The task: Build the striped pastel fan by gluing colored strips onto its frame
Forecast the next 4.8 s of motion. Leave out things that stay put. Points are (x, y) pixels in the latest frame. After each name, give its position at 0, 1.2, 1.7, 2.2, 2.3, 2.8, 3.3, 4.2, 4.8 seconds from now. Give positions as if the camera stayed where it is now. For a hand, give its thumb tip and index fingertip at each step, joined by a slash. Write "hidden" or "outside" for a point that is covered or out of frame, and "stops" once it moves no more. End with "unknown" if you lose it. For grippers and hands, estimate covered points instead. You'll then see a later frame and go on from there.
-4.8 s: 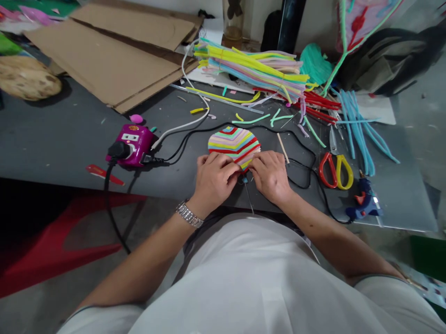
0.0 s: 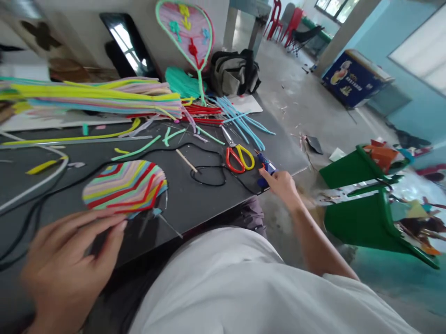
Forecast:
blue hot glue gun: (266, 171) (201, 174) (196, 186) (192, 190) stops
red pipe cleaner strip: (139, 208) (144, 199) stops
left hand: (128, 226)/(125, 220) (134, 205)/(139, 208) stops
right hand: (262, 170)/(271, 186) (189, 196)/(198, 192) (184, 202)/(194, 199) (181, 204)/(192, 201) (182, 205)/(193, 202) (181, 205)/(192, 202) (181, 204)/(195, 202) (182, 205)/(196, 203) (183, 205)/(192, 202)

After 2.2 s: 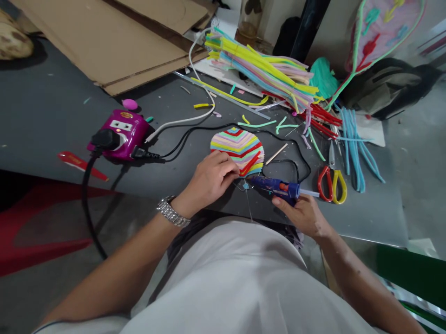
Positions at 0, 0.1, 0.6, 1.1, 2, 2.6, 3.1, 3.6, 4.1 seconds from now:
blue hot glue gun: (279, 188) (278, 188) (279, 189) (278, 189) (279, 189) (279, 190) (279, 192) (296, 186) (378, 217)
right hand: (271, 198)/(272, 197) (271, 198)/(273, 199) (270, 198)/(271, 198) (271, 198)/(274, 201) (271, 199)/(274, 202) (272, 200)/(272, 198) (273, 202)/(274, 203) (287, 197)/(287, 206) (390, 212)/(374, 212)

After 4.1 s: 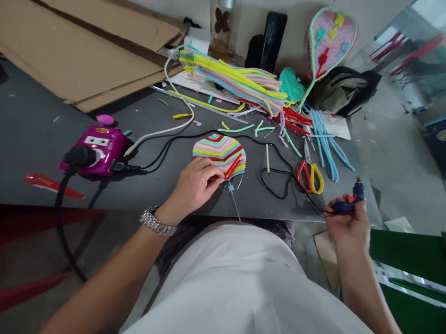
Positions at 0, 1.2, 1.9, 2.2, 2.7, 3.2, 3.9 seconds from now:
blue hot glue gun: (350, 200) (337, 198) stops
right hand: (360, 195)/(348, 197) (236, 178)/(236, 182) (238, 174)/(238, 180) (238, 176)/(236, 181) (238, 176)/(238, 185) (233, 176)/(235, 181) (233, 175)/(236, 182)

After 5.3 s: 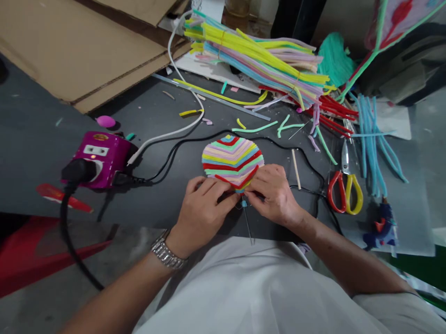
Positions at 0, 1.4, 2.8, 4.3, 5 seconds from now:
red pipe cleaner strip: (238, 187) (244, 207) (241, 196) stops
left hand: (235, 196)/(240, 198) (234, 207)/(237, 211) (233, 196)/(232, 201) (235, 191)/(233, 195) (235, 191)/(232, 194)
right hand: (249, 187)/(252, 197) (261, 196)/(254, 203) (251, 191)/(250, 195) (250, 188)/(250, 195) (248, 187)/(252, 196)

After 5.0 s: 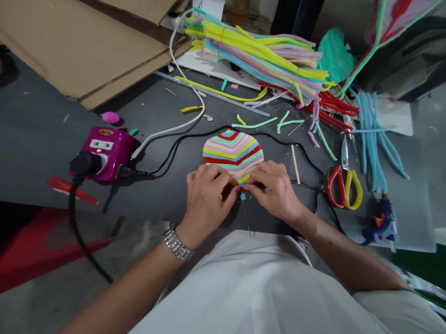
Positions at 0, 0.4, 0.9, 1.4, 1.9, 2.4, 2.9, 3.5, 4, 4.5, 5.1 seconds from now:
left hand: (235, 185)/(232, 189) (235, 185)/(232, 188) (235, 185)/(232, 189) (235, 184)/(231, 188) (235, 185)/(232, 188) (233, 184)/(230, 187) (235, 184)/(230, 187) (204, 183)/(206, 180) (218, 192)/(227, 185) (216, 192)/(223, 187) (221, 192)/(223, 190)
right hand: (247, 181)/(251, 190) (247, 182)/(251, 189) (247, 182)/(250, 189) (249, 183)/(250, 187) (249, 182)/(252, 187) (248, 182)/(251, 188) (246, 182)/(251, 187) (261, 176)/(259, 178) (270, 179)/(261, 180) (266, 182)/(257, 184) (243, 210)/(246, 214)

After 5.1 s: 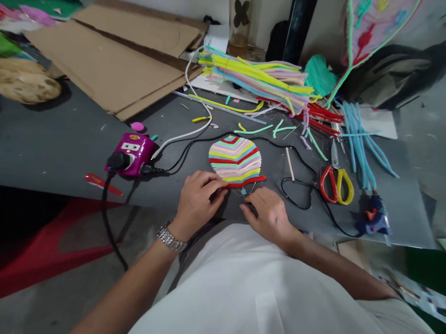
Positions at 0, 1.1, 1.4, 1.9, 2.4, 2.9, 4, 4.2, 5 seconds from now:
striped pastel fan: (236, 161) (236, 162) (236, 162) (242, 165) (249, 171) (160, 168) (221, 184) (219, 184) (219, 181)
red pipe cleaner strip: (242, 184) (241, 185) (242, 185) (256, 185) (278, 193) (208, 151) (248, 183) (245, 180) (245, 179)
left hand: (225, 187)/(226, 185) (226, 188)/(229, 188) (220, 184)/(224, 179) (222, 193)/(228, 185) (221, 197)/(221, 162) (127, 152)/(126, 146) (235, 184)/(243, 179) (234, 188)/(242, 179) (233, 191)/(241, 184)
right hand: (244, 203)/(246, 208) (262, 185)/(251, 183) (250, 201)/(253, 209) (270, 200)/(267, 197) (313, 201)/(309, 208) (243, 190)/(254, 163) (256, 159)/(251, 158) (244, 156)/(240, 153) (235, 159)/(233, 164)

